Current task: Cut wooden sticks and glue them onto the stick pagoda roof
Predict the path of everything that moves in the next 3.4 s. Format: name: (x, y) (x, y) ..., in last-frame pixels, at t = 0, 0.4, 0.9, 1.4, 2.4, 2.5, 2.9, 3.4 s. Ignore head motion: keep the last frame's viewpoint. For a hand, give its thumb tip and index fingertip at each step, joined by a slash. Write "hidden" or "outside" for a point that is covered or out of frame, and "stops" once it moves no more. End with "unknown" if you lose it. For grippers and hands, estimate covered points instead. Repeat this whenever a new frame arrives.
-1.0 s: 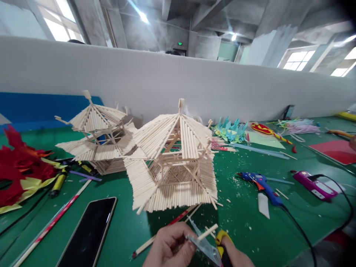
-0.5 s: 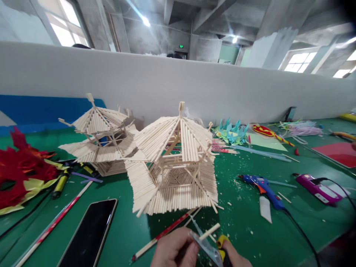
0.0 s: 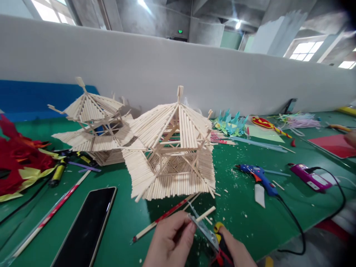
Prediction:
scissors with red and yellow handles: (217, 244) (218, 251) (216, 249) (216, 250) (237, 236) (244, 224) (249, 216) (249, 216)
short wooden stick: (202, 217) (202, 223) (200, 226) (201, 225) (180, 214) (190, 218) (200, 233) (192, 241)
left hand: (194, 225)/(198, 237) (199, 230)/(198, 247) (197, 232)/(196, 248) (199, 229)/(195, 247) (176, 223)/(178, 235) (183, 226)/(184, 236) (193, 240)/(197, 243) (183, 251)/(189, 252)
right hand: (219, 262)/(209, 235) outside/(210, 238) outside/(208, 238) outside/(205, 236) (237, 252)/(233, 226) (247, 232)/(244, 215) (210, 240)/(201, 223) (198, 242)/(194, 245)

